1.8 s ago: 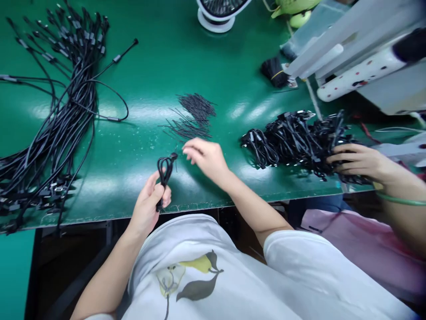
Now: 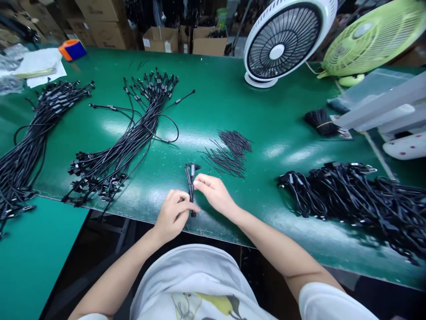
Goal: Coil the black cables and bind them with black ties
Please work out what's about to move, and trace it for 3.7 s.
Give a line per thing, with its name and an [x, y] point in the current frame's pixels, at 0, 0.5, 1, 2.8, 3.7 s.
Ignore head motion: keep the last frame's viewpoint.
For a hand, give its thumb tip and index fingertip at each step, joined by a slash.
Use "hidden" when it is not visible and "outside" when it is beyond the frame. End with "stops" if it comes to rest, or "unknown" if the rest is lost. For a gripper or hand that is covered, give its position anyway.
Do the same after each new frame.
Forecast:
black cable: [191, 187] [190, 189] [184, 184] [384, 188] [97, 158]
left hand: [189, 203]/[198, 208] [190, 204]/[189, 223] [190, 192]/[190, 184] unknown
right hand: [193, 184]/[196, 193] [193, 191]/[195, 200] [187, 202]/[187, 191] [361, 181]/[366, 166] [113, 114]/[118, 122]

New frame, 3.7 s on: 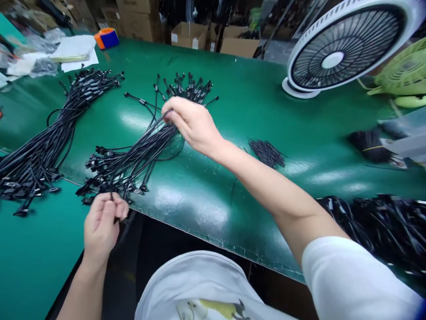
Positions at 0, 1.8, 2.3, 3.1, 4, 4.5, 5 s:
black cable: [136, 153] [121, 157] [176, 202] [190, 208] [206, 217] [206, 227] [220, 225]
left hand: [114, 198]/[117, 203] [60, 219]/[76, 219] [156, 219]/[163, 227] [192, 219]/[195, 218] [208, 233]/[209, 226] [213, 229]/[212, 243] [217, 221]/[221, 236]
right hand: [162, 108]/[160, 117] [228, 151]/[249, 154] [229, 181]/[230, 179] [197, 217]/[197, 219] [218, 189]/[203, 193] [211, 181]/[199, 197] [236, 173]/[216, 193]

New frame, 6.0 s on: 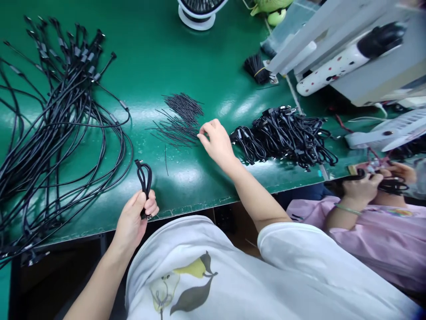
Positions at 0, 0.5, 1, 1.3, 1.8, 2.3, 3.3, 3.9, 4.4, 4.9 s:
black cable: [145, 187] [151, 181] [164, 173] [167, 175] [160, 185] [152, 171] [148, 181] [144, 175] [145, 171] [184, 141]
black twist tie: hidden [192, 140] hidden hidden hidden [151, 167] hidden hidden hidden hidden
left hand: [149, 190]/[154, 198] [154, 184]/[160, 179] [161, 184]/[166, 176] [162, 190]/[161, 199] [163, 185]/[165, 189] [152, 180]/[158, 188] [150, 186]/[145, 168] [145, 170]/[142, 163] [150, 170]/[144, 163] [149, 180]/[145, 167]
right hand: [199, 134]/[199, 136] [194, 141]/[195, 142] [160, 196]/[162, 194] [161, 202]/[161, 197] [161, 193]/[165, 188] [154, 162]/[158, 170] [147, 183]/[155, 189] [151, 193]/[148, 173] [159, 185]/[151, 171] [199, 159]/[190, 143]

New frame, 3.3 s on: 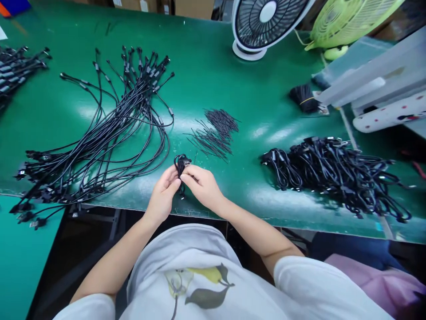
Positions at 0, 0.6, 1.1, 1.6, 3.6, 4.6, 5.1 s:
black cable: [182, 173] [179, 168] [179, 165] [220, 147] hidden hidden hidden
black cable: hidden hidden hidden hidden hidden [226, 53] [199, 118]
black cable: hidden hidden hidden hidden [45, 118] [36, 133] hidden
left hand: [184, 178]/[181, 163] [183, 163]/[180, 157] [186, 165]/[181, 159] [184, 173]/[181, 161] [31, 142]/[25, 122] outside [110, 146]/[71, 94]
right hand: [181, 175]/[185, 183] [180, 186]/[183, 167] [188, 182]/[184, 167] [231, 167]/[226, 151] unknown

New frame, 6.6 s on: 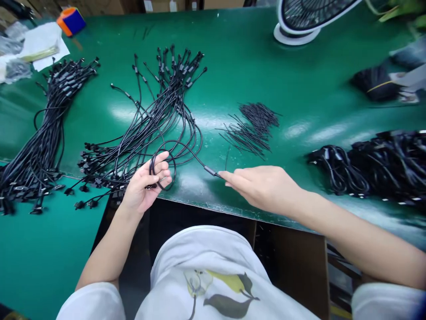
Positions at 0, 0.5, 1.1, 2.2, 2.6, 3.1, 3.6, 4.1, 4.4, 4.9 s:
black cable: [170, 153] [194, 182] [194, 182] [209, 187] [213, 186] [225, 211] [238, 197] [223, 167] [225, 172] [223, 174]
black twist tie: hidden hidden hidden hidden hidden hidden hidden [270, 159] [214, 176] hidden
left hand: [162, 175]/[164, 154] [195, 191]/[201, 192] [191, 191]/[194, 204] [213, 193]/[214, 199] [216, 190]/[212, 202] [231, 200]/[235, 215] [244, 193]/[240, 204] [227, 173]/[229, 177] [226, 178]/[229, 174] [221, 183]/[224, 180]
right hand: [229, 182]/[223, 178] [202, 192]/[205, 189] [203, 171]/[197, 170] [207, 148]/[201, 167] [216, 189]/[206, 179] [233, 203]/[237, 199] [246, 186]/[239, 183] [270, 161]/[272, 164] [230, 185]/[226, 184] [218, 192]/[214, 188]

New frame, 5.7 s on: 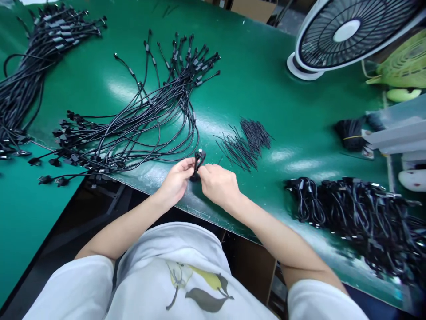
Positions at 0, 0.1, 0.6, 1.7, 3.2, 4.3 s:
black cable: [197, 165] [201, 174] [197, 184] [207, 172] [208, 175] outside
left hand: [198, 169]/[198, 165] [198, 172]/[199, 174] [195, 175]/[195, 193] [200, 177]/[215, 168] [215, 164]/[218, 155] unknown
right hand: [203, 172]/[201, 177] [202, 171]/[202, 178] [200, 181]/[201, 189] [208, 177]/[206, 179] [206, 179]/[210, 171] [395, 202]/[401, 200]

